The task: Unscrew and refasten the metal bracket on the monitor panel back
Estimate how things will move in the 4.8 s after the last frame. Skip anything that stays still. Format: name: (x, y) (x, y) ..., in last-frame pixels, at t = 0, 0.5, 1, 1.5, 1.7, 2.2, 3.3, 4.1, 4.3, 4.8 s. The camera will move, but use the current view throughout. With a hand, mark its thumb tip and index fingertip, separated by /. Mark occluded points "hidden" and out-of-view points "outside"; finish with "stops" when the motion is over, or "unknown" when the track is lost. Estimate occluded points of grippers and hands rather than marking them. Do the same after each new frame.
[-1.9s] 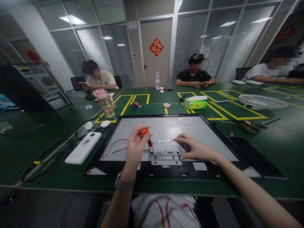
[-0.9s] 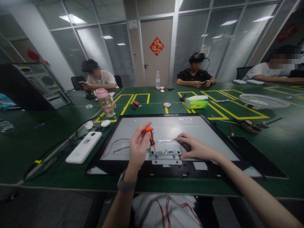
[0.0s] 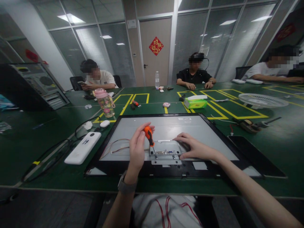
left hand: (144, 131)/(149, 125) (148, 132)/(149, 127) (143, 130)/(147, 123) (147, 133)/(149, 128) (145, 132)/(149, 126) (149, 135)/(150, 128) (147, 134)/(149, 128) (149, 133)/(148, 130) (142, 131)/(148, 127) (138, 129)/(144, 127)

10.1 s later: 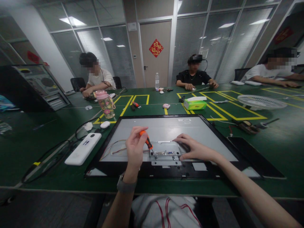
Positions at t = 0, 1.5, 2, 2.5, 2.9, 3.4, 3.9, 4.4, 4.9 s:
left hand: (146, 133)/(147, 128) (147, 132)/(148, 129) (141, 130)/(146, 126) (144, 132)/(148, 128) (141, 131)/(146, 129) (147, 132)/(148, 129) (142, 131)/(148, 125) (143, 131)/(146, 122) (146, 131)/(148, 122)

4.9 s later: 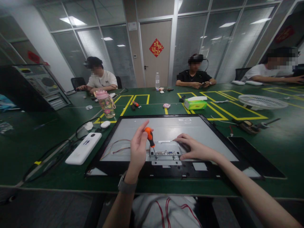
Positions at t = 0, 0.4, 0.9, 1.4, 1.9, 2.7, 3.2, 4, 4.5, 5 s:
orange and black screwdriver: (151, 141) (153, 140) (149, 142) (150, 141) (151, 141) (149, 140) (149, 140) (159, 140) (161, 142) (169, 141)
left hand: (146, 131)/(148, 122) (150, 133)/(151, 124) (152, 133)/(150, 126) (147, 131)/(149, 125) (142, 130)/(148, 122) (142, 130)/(147, 123) (143, 131)/(146, 123) (154, 131)/(150, 129) (159, 135)/(155, 131) (171, 139)/(170, 124)

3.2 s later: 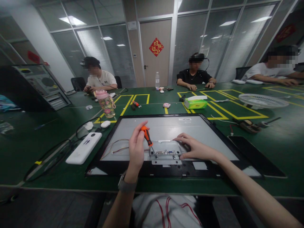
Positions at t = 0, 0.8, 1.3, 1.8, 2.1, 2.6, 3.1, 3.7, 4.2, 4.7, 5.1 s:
orange and black screwdriver: (149, 140) (158, 140) (160, 142) (169, 140) (176, 140) (172, 140) (170, 141) (171, 140) (170, 139) (170, 141) (169, 142)
left hand: (142, 130)/(145, 123) (154, 131)/(150, 128) (159, 135)/(155, 131) (171, 139)/(169, 124) (176, 133)/(184, 124) (170, 129)/(177, 124) (172, 132)/(174, 125) (167, 130)/(172, 125) (165, 130)/(170, 121) (169, 133)/(171, 127) (167, 132)/(171, 128)

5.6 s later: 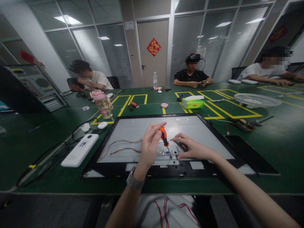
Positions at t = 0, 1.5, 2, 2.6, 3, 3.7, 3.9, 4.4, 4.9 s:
left hand: (161, 131)/(166, 124) (162, 132)/(166, 124) (164, 133)/(165, 127) (164, 132)/(166, 126) (169, 137)/(164, 135) (166, 135)/(168, 131) (161, 132)/(168, 127) (165, 133)/(168, 127) (159, 131)/(167, 127)

